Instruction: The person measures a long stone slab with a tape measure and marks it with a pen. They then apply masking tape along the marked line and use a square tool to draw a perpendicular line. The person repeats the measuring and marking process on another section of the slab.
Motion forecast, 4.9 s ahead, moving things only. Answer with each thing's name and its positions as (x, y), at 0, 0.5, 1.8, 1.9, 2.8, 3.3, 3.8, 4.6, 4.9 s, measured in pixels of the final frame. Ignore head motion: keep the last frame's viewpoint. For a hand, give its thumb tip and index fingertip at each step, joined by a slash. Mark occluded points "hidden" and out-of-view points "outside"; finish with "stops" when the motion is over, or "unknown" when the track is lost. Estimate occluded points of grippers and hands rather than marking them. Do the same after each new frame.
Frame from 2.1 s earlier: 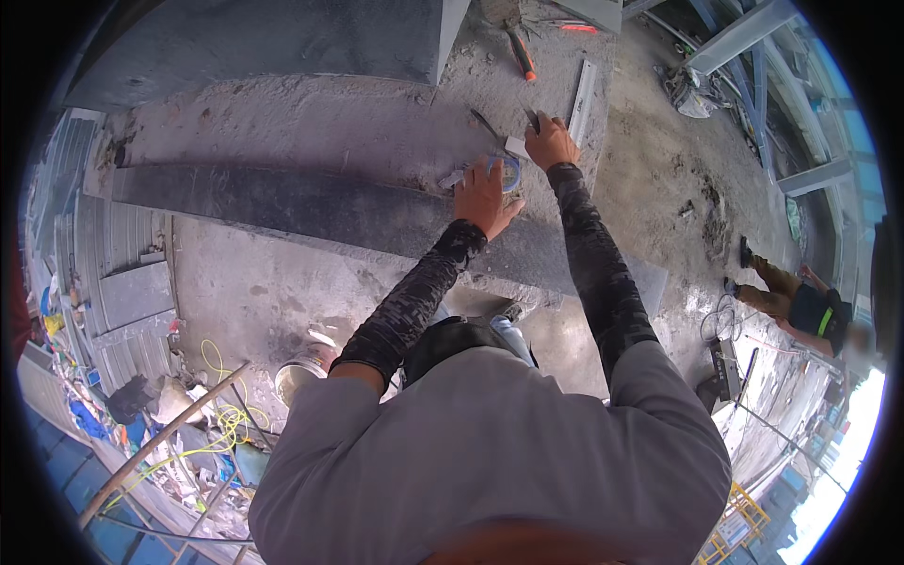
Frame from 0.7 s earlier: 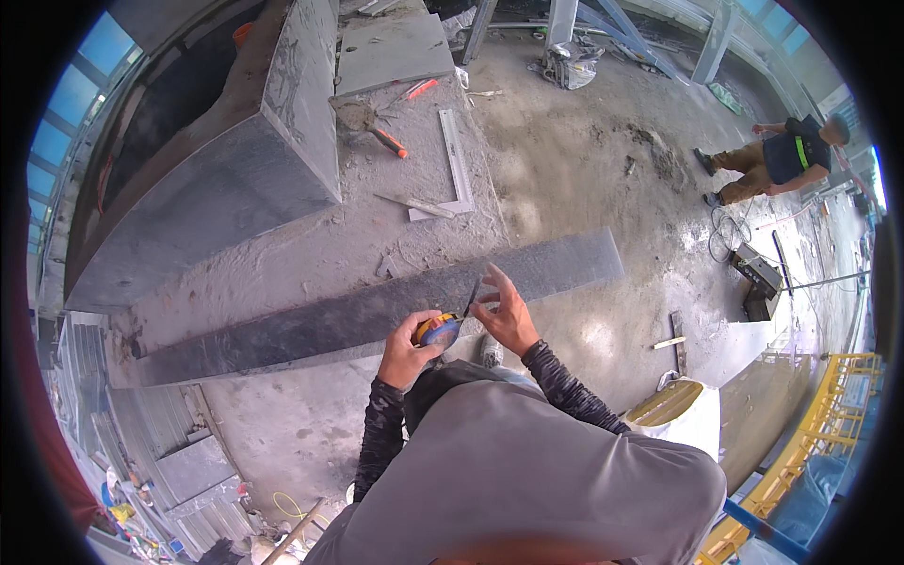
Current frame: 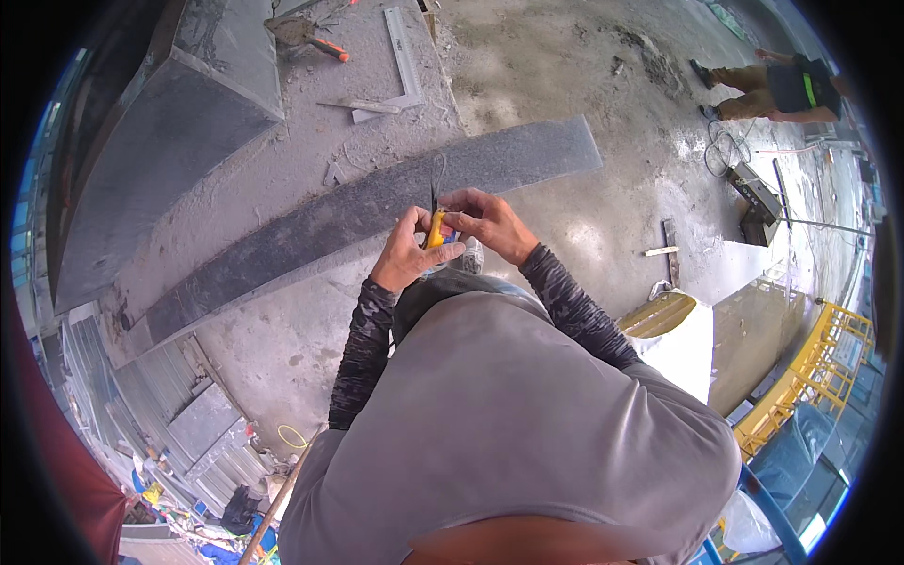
yellow tape measure: (436, 230) (391, 248) (284, 295) (284, 296) (288, 292) (289, 293) (289, 293) (249, 310) (251, 309)
left hand: (457, 250)/(428, 232) (390, 254)/(381, 219) (291, 269)/(282, 276) (292, 270)/(283, 277) (301, 263)/(293, 272) (304, 262)/(297, 269) (304, 264)/(297, 269) (259, 283)/(256, 283) (262, 281)/(258, 280)
right hand: (451, 219)/(445, 202) (565, 182)/(564, 176) (582, 163)/(582, 171) (583, 164)/(583, 171) (563, 162)/(569, 170) (568, 160)/(568, 169) (570, 162)/(569, 170) (577, 164)/(576, 170) (577, 166)/(577, 170)

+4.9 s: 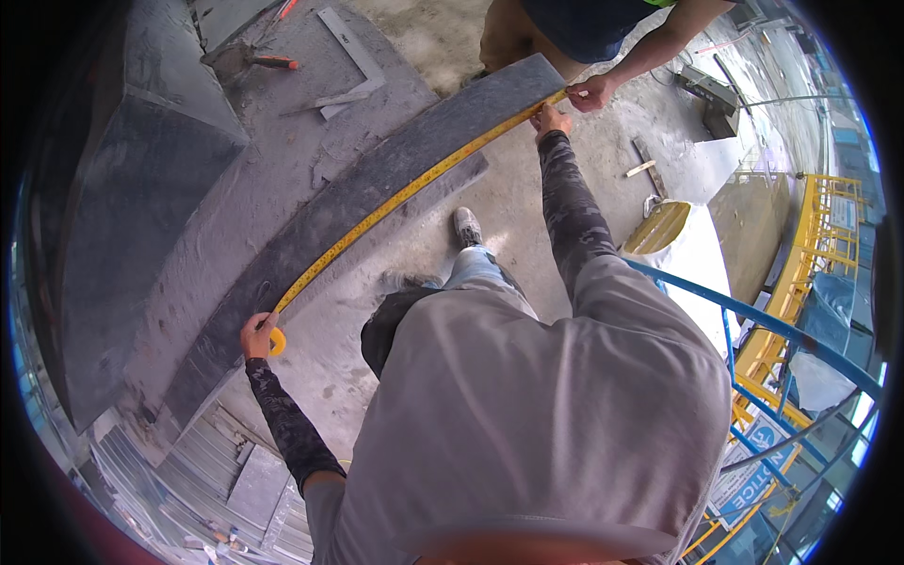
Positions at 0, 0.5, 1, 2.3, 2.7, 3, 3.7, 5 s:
yellow tape measure: (274, 342) (282, 331) (249, 365) (214, 417) (219, 406) (218, 406) (216, 409) (239, 389)
pointed flat gray strip: (325, 103) (325, 103) (325, 103) (295, 376) (288, 429) (286, 416) (264, 356) (278, 392)
left hand: (275, 313)/(270, 315) (287, 309)/(279, 307) (251, 345)/(247, 343) (211, 399)/(212, 400) (212, 388)/(211, 391) (212, 389)/(211, 389) (211, 391)/(210, 393) (229, 369)/(225, 373)
right hand: (545, 102)/(546, 107) (521, 133)/(523, 137) (467, 153)/(473, 149) (283, 352)/(291, 354) (277, 414)/(284, 412) (272, 400)/(281, 398) (247, 342)/(258, 336) (267, 374)/(272, 375)

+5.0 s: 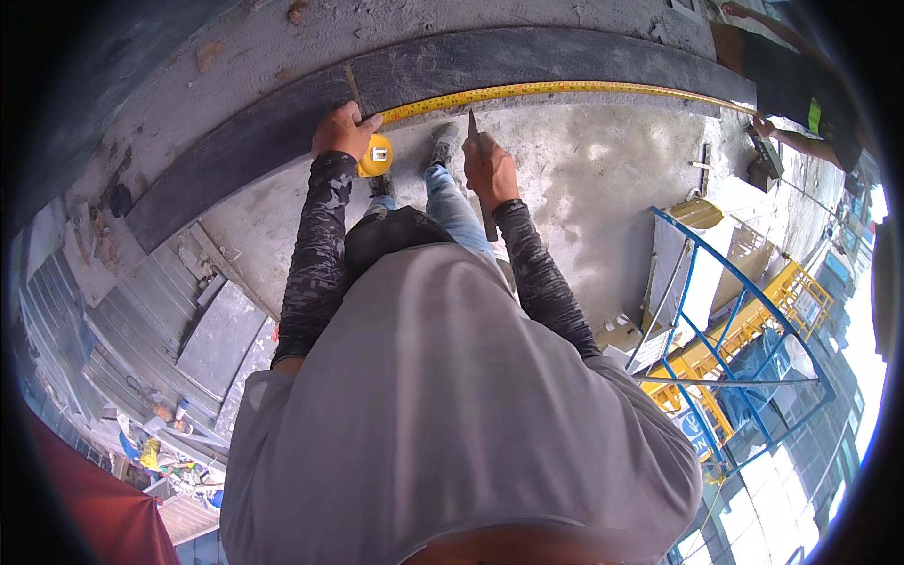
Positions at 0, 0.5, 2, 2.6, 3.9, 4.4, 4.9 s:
pointed flat gray strip: (482, 174) (469, 174) (676, 351) (432, 33) (440, 3) stops
left hand: (379, 119)/(356, 125) (376, 120)/(353, 126) (381, 116)/(359, 123) (390, 113)/(369, 107) (379, 116)/(361, 109) (382, 114)/(362, 119) (380, 117)/(359, 122)
right hand: (473, 145)/(472, 150) (452, 148)/(458, 153) unknown

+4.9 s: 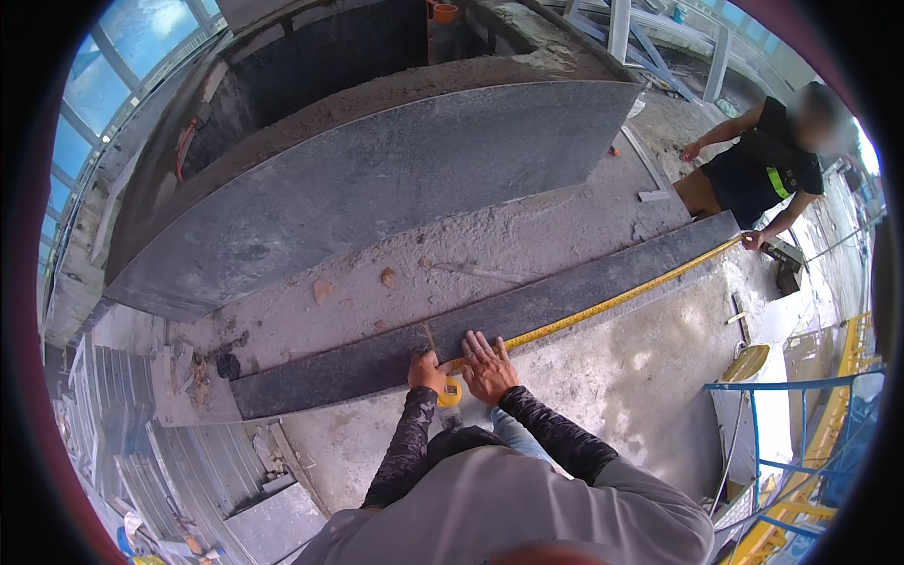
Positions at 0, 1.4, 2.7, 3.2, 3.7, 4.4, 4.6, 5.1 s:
yellow tape measure: (449, 391) (408, 401) (416, 408) (417, 404) (418, 403) (420, 403) (419, 403) (411, 406)
left hand: (450, 364)/(435, 368) (415, 379)/(399, 379) (415, 388)/(400, 390) (418, 383)/(403, 384) (420, 380)/(405, 382) (420, 381)/(404, 383) (417, 382)/(402, 385) (409, 384)/(395, 384)
right hand: (476, 363)/(475, 337) (551, 306)/(545, 299) (631, 260)/(631, 262) (640, 135)/(635, 126) (579, 21)/(578, 23) (577, 24)/(569, 9) (588, 24)/(585, 13) (604, 261)/(597, 252)

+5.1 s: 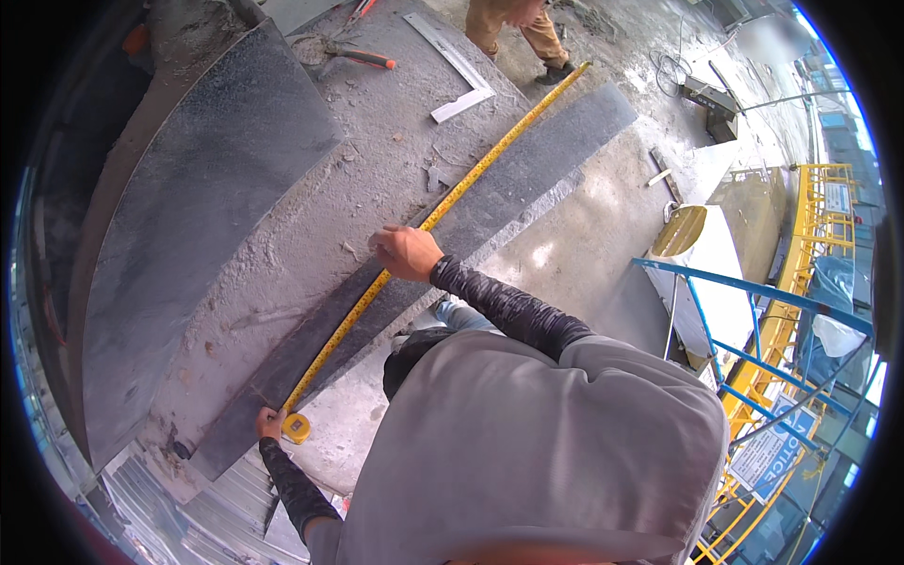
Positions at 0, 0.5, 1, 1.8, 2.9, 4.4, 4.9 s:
yellow tape measure: (295, 427) (295, 427) (300, 420) (298, 424) (265, 471) outside (281, 550)
left hand: (284, 409)/(275, 415) (293, 397)/(284, 406) (298, 387)/(287, 391) (297, 393)/(287, 395) (257, 449)/(260, 443) (253, 560)/(254, 554) (271, 532)/(270, 522)
right hand: (382, 253)/(372, 242) (393, 256)/(394, 245) (423, 262)/(426, 254) (319, 368)/(317, 355) (302, 374)/(309, 343) (302, 371)/(311, 361) (303, 372)/(306, 364)

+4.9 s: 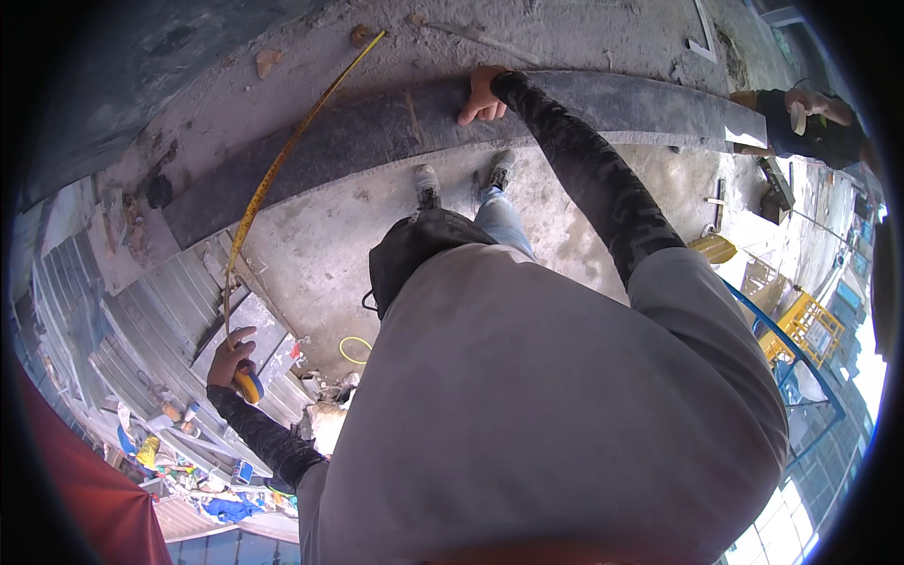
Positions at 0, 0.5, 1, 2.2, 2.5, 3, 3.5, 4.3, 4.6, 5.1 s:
yellow tape measure: (247, 381) (262, 245) (258, 128) stops
roll of masking tape: (798, 117) (798, 117) (798, 117) (798, 117) (576, 68) (564, 49) (576, 84) (604, 118) (595, 119) (549, 112)
left hand: (249, 347)/(250, 331) (283, 189)/(267, 180) (326, 89)/(310, 61) (454, 182)/(471, 144) (490, 191)/(499, 171) (526, 191)/(535, 164) (369, 135)/(342, 112) (356, 101)/(335, 77) (555, 172)/(564, 138) (469, 179)/(472, 152)
right hand: (464, 124)/(488, 114) (464, 126)/(491, 121) (466, 127)/(483, 109) (626, 162)/(651, 155) (544, 135)/(563, 118) (539, 136)/(547, 129) (556, 145)/(560, 137) (571, 164)/(573, 156) (586, 155)/(582, 147) (511, 159)/(505, 156)

